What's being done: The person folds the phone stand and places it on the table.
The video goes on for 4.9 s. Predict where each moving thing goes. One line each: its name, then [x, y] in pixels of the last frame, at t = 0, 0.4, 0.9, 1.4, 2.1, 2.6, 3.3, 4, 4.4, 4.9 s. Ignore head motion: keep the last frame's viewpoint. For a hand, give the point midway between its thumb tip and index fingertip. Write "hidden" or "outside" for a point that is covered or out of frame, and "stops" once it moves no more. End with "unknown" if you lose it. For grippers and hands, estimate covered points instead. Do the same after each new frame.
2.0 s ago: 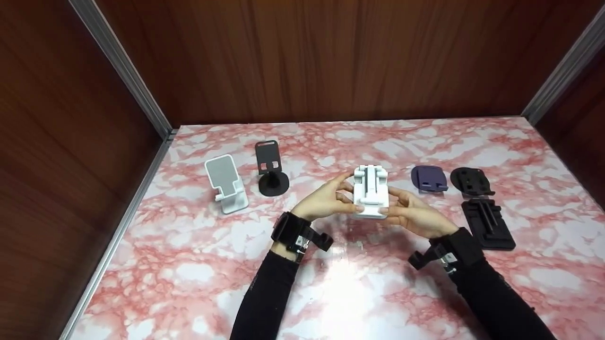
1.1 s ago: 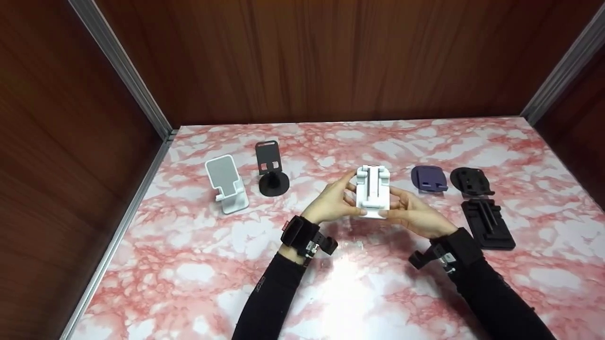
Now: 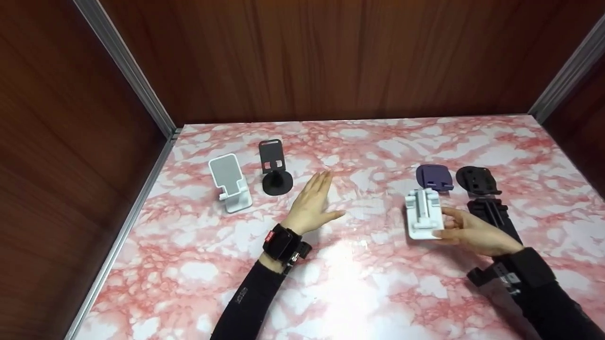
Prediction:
white folding phone stand: [424, 213] [437, 217] [443, 217] [441, 220] [438, 220] [434, 219] [433, 218] [433, 216] [447, 217] [447, 217]
left hand: [343, 189] [334, 190] [334, 190] [335, 191] [336, 193] [336, 194] [336, 194] [334, 194] [326, 188] [303, 173]
right hand: [437, 219] [454, 221] [461, 220] [467, 216] [447, 209] [443, 211] [445, 206] [442, 204] [434, 191] [404, 192]

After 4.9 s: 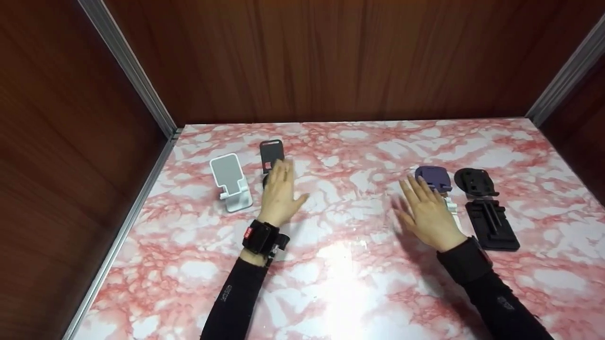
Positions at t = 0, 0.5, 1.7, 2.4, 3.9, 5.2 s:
black phone stand with round base: [271, 161] [276, 167] [294, 182] [320, 183] [347, 193] [347, 192]
left hand: [303, 173] [278, 164] [286, 168] [314, 169] [338, 180] [335, 184]
right hand: [403, 192] [396, 194] [388, 201] [376, 204] [356, 202] [358, 198]

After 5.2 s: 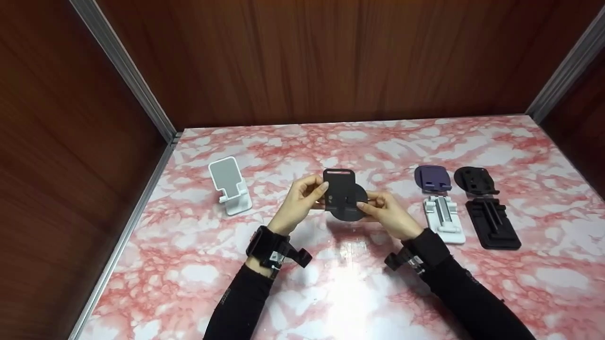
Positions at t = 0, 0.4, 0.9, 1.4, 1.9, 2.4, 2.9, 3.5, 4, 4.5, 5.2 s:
black phone stand with round base: [343, 195] [341, 194] [340, 198] [340, 201] [340, 207] [344, 201] [349, 198] [352, 197] [351, 193] [352, 194] [353, 198]
left hand: [333, 186] [330, 187] [330, 192] [331, 199] [335, 205] [340, 200] [343, 196] [347, 194] [345, 190] [347, 183] [349, 190]
right hand: [357, 199] [357, 199] [361, 196] [364, 192] [364, 190] [367, 189] [368, 189] [366, 190] [362, 184] [360, 187] [360, 191]

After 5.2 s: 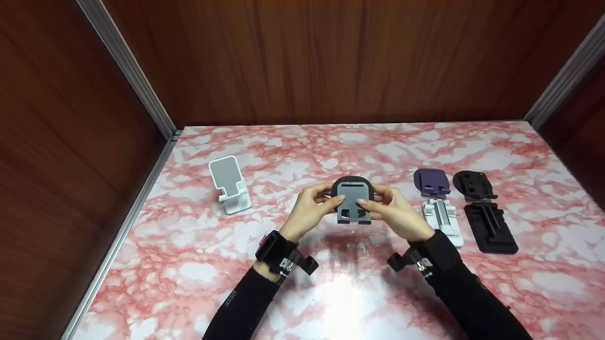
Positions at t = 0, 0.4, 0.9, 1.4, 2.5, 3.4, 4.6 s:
black phone stand with round base: [353, 199] [353, 200] [352, 201] [351, 202] [354, 204] [368, 180] [389, 177]
left hand: [349, 191] [349, 191] [349, 192] [349, 193] [350, 198] [336, 174] [333, 180]
right hand: [360, 192] [359, 194] [359, 194] [359, 195] [360, 196] [374, 173] [402, 162]

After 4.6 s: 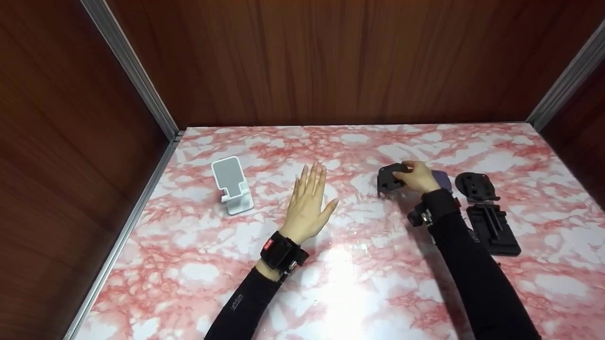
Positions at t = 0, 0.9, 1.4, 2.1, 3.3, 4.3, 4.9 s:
left hand: [335, 181] [336, 183] [335, 183] [329, 180] [268, 158] [223, 160] [223, 169]
right hand: [404, 164] [405, 176] [399, 167] [385, 164] [382, 190] [380, 191] unknown

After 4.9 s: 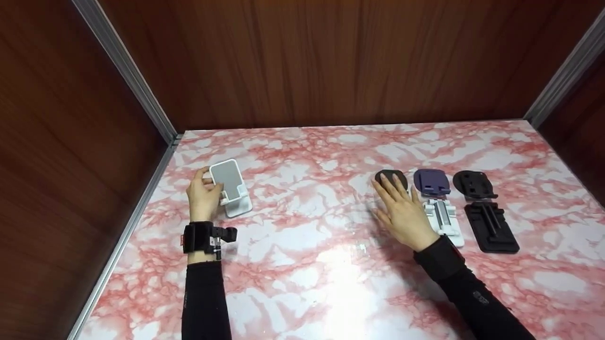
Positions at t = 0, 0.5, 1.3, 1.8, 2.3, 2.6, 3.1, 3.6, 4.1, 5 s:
white phone stand with gray pad: [232, 187] [241, 187] [277, 186] [303, 192] [320, 194] [332, 193] [348, 194] [350, 194] [345, 196] [343, 197]
left hand: [221, 172] [234, 171] [272, 167] [298, 173] [316, 174] [329, 172] [343, 175] [344, 176] [340, 177] [337, 176]

